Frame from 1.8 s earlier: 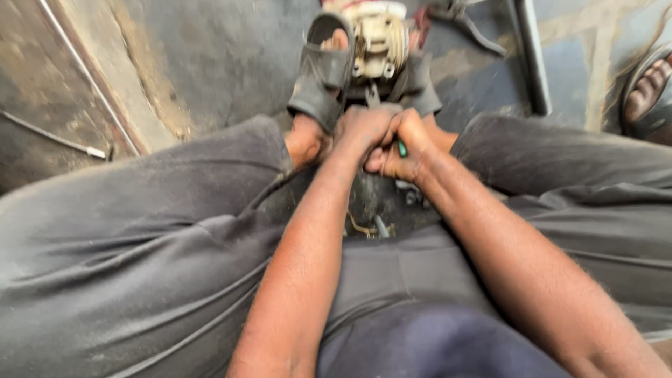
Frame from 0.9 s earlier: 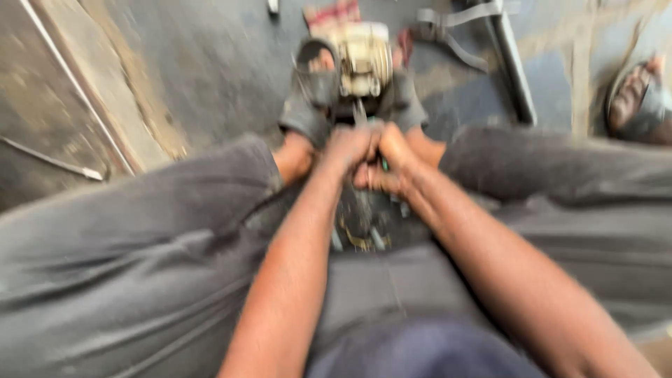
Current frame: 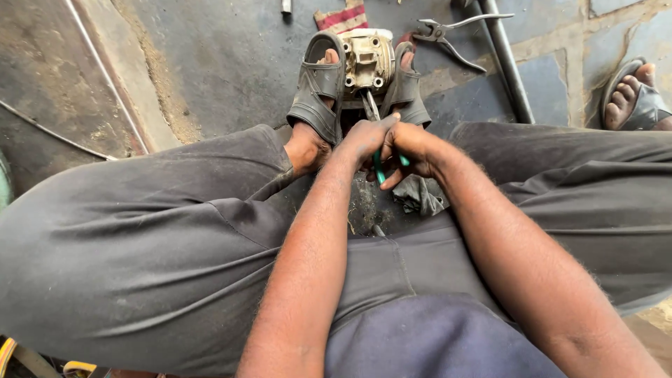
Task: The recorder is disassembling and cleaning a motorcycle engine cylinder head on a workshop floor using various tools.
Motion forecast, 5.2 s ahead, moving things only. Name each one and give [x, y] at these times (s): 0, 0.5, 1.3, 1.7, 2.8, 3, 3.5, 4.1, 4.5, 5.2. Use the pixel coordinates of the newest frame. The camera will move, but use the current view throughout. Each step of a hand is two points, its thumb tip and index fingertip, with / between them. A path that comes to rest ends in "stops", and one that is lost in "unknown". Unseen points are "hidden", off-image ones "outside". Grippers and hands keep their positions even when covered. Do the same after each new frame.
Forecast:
green-handled long-nose pliers: [379, 129] [381, 128] [380, 123] [387, 112] [384, 118] [380, 124] [380, 120] [375, 125] [383, 117] [378, 126]
left hand: [396, 116]/[388, 140] [395, 117]/[397, 140] [391, 116]/[396, 135] [406, 97]/[391, 118] [400, 113]/[386, 132] [396, 117]/[391, 135] [393, 117]/[382, 132] [385, 111]/[396, 125] [400, 116]/[397, 133] [402, 114]/[381, 125]
right hand: [384, 157]/[373, 159] [390, 155]/[373, 160] [379, 149]/[375, 144] [396, 126]/[381, 124] [390, 134]/[382, 135] [391, 136]/[378, 134] [393, 139]/[383, 135] [386, 145]/[384, 146] [388, 134]/[380, 138] [382, 158]/[374, 160]

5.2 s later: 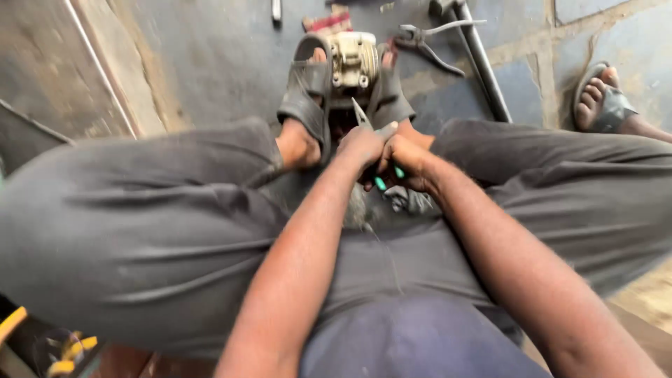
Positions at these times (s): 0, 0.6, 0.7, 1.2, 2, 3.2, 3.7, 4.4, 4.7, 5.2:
green-handled long-nose pliers: [374, 139] [368, 136] [368, 136] [367, 132] [365, 135] [359, 128] [359, 130] [351, 128] [363, 130] [369, 126]
left hand: [398, 127]/[377, 137] [381, 118]/[363, 137] [381, 118]/[364, 138] [380, 117]/[366, 136] [378, 119]/[360, 135] [363, 121]/[346, 130] [363, 122]/[346, 131] [353, 118]/[344, 133] [367, 123]/[351, 129] [371, 113]/[363, 134]
right hand: [379, 169]/[371, 171] [382, 157]/[363, 157] [383, 157]/[362, 159] [377, 148]/[364, 156] [373, 153]/[358, 155] [372, 162]/[360, 153] [370, 157]/[367, 156] [350, 149]/[340, 147] [372, 156]/[362, 158] [377, 159]/[357, 161]

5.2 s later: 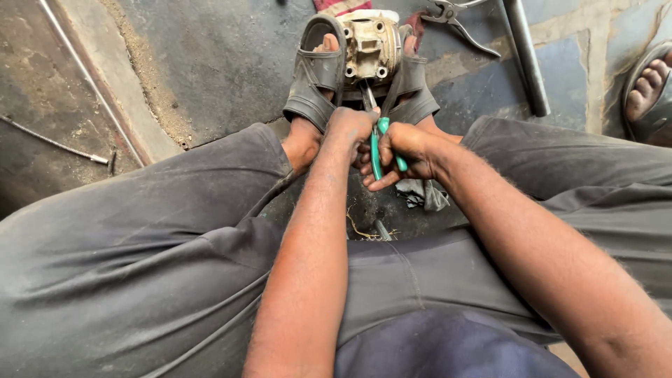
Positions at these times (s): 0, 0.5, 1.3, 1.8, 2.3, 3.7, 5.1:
green-handled long-nose pliers: [377, 122] [386, 123] [387, 130] [433, 120] [608, 305] hidden hidden
grey rag: [422, 194] [422, 194] [422, 194] [422, 194] [422, 194] [453, 230] hidden
left hand: [380, 106]/[370, 128] [387, 101]/[387, 125] [400, 118]/[396, 138] [449, 116]/[441, 138] [523, 173]/[565, 147] [186, 26]/[201, 16] [555, 315]/[539, 196]
right hand: [385, 162]/[363, 160] [383, 143]/[377, 152] [392, 143]/[385, 154] [427, 166]/[420, 170] outside/[551, 331] [427, 226]/[437, 222] outside

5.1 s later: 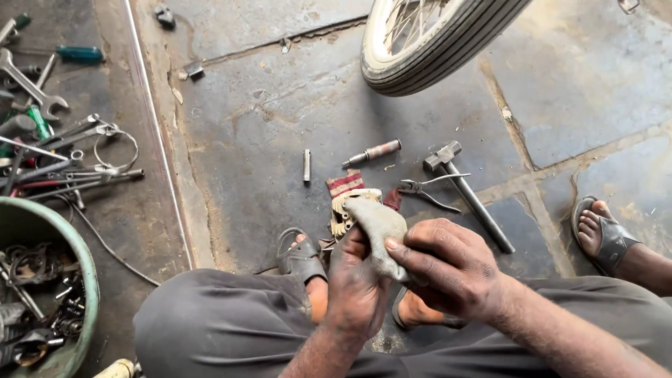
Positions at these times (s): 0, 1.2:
grey rag: [380, 233] [413, 210]
left hand: [386, 247]/[386, 220] [370, 235]/[377, 234]
right hand: [399, 273]/[389, 246] [415, 190]/[409, 188]

